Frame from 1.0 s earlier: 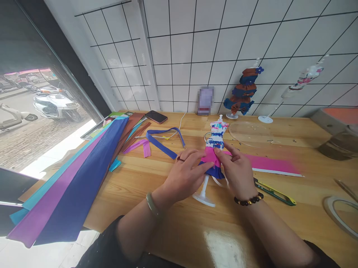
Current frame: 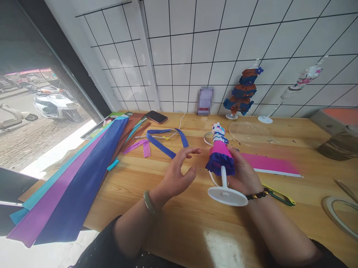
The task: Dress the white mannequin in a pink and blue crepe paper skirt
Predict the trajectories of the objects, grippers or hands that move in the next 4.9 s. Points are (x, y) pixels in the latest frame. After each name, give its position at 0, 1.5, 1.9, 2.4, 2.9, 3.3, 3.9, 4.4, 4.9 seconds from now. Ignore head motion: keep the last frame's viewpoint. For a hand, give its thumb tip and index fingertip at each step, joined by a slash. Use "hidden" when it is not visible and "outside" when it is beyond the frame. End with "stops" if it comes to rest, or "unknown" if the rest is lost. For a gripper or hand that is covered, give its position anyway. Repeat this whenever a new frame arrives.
white mannequin with pink and blue skirt: hidden (219, 146) (217, 141) (191, 143) (162, 140) (168, 141) (170, 142) (169, 141) (171, 144)
left hand: (194, 168)/(201, 151) (194, 159)/(194, 149) (200, 165)/(198, 147) (194, 156)/(179, 136) (161, 135)/(164, 131) (163, 136)/(170, 141) (167, 138)/(172, 144) (163, 137)/(172, 141) (162, 138)/(172, 136)

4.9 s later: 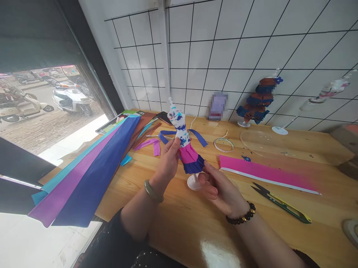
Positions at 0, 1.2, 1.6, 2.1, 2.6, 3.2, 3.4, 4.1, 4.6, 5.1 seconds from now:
white mannequin with pink and blue skirt: (185, 145) (185, 152) (201, 164) (206, 168) (202, 168) (210, 175) (213, 177) (214, 177) (212, 173) (188, 140)
left hand: (178, 138)/(186, 137) (176, 137)/(191, 140) (194, 151)/(205, 146) (200, 156)/(207, 145) (198, 153)/(208, 148) (205, 160)/(217, 154) (207, 161)/(216, 154) (215, 172)/(203, 146) (213, 171)/(202, 144) (189, 145)/(170, 124)
right hand: (203, 163)/(203, 180) (217, 179)/(215, 193) (205, 166)/(210, 146) (198, 167)/(216, 144) (217, 155)/(211, 148) (223, 152)/(219, 157) (224, 152)/(219, 155) (225, 151)/(223, 155) (229, 150)/(222, 150) (243, 151)/(232, 148)

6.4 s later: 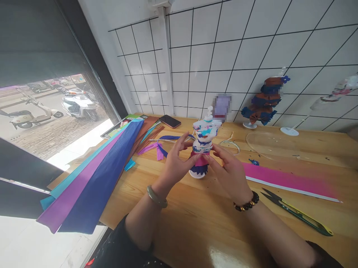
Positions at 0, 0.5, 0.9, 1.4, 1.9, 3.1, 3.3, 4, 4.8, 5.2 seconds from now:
white mannequin with pink and blue skirt: (202, 147) (203, 147) (210, 145) (206, 147) stops
wide dark blue crepe paper sheet: (104, 175) (104, 175) (104, 175) (104, 175) (104, 175) (104, 175) (104, 175) (104, 175) (104, 175) (114, 166)
left hand: (199, 156)/(188, 132) (199, 156)/(186, 131) (205, 166)/(196, 137) (199, 154)/(199, 144) (200, 154)/(201, 148) (199, 154)/(202, 144) (199, 154)/(201, 144) (175, 141)/(175, 137) (128, 139)/(131, 146) (118, 157)/(110, 154)
right hand: (206, 156)/(205, 145) (206, 153)/(203, 145) (214, 148)/(209, 144) (210, 151)/(206, 145) (209, 153)/(205, 147) (208, 154)/(205, 146) (207, 154)/(205, 146) (232, 152)/(230, 148) (192, 218)/(212, 231) (191, 219)/(212, 232)

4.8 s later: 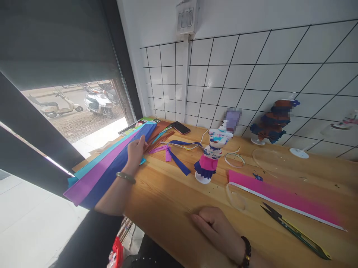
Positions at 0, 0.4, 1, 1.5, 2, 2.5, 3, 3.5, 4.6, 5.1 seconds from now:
wide dark blue crepe paper sheet: (119, 164) (129, 160) (139, 163) (170, 180) (170, 188) (177, 190) stops
left hand: (145, 138)/(146, 145) (133, 153)/(126, 149) (141, 147)/(143, 146) (162, 166)/(163, 160) (159, 175)/(161, 169) (165, 186)/(171, 190) (173, 196)/(168, 204) (168, 177)/(177, 170) (178, 156)/(179, 157) unknown
right hand: (193, 215)/(210, 230) (192, 216)/(210, 231) (194, 213)/(208, 231) (196, 212)/(195, 196) (209, 203)/(203, 204) (217, 199)/(214, 200) (213, 207)/(210, 198) (212, 207)/(207, 204) stops

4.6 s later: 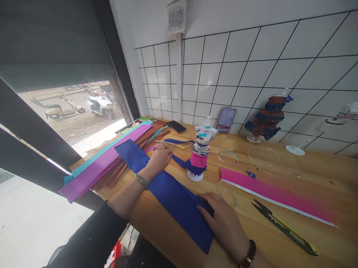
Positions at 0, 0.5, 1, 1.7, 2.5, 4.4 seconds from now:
narrow blue crepe paper strip: (175, 156) (174, 154) (174, 151) (111, 171) (169, 158) (166, 142)
right hand: (199, 205)/(196, 199) (199, 205)/(196, 200) (200, 202)/(196, 198) (201, 216)/(206, 188) (197, 214)/(201, 223) (199, 206)/(196, 204)

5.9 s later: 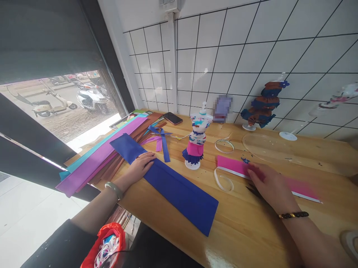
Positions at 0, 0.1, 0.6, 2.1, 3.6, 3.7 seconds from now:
pink crepe paper strip with tape edge: (260, 173) (260, 173) (264, 173) (275, 177) (220, 173) (218, 173)
left hand: (154, 162)/(158, 158) (154, 162)/(157, 158) (152, 160)/(154, 153) (215, 173)/(216, 178) (192, 181)/(189, 190) (192, 181)/(189, 190)
right hand: (249, 171)/(248, 166) (248, 171)/(247, 167) (247, 171)/(245, 166) (252, 172)/(262, 190) (234, 177)/(236, 187) (234, 177)/(235, 187)

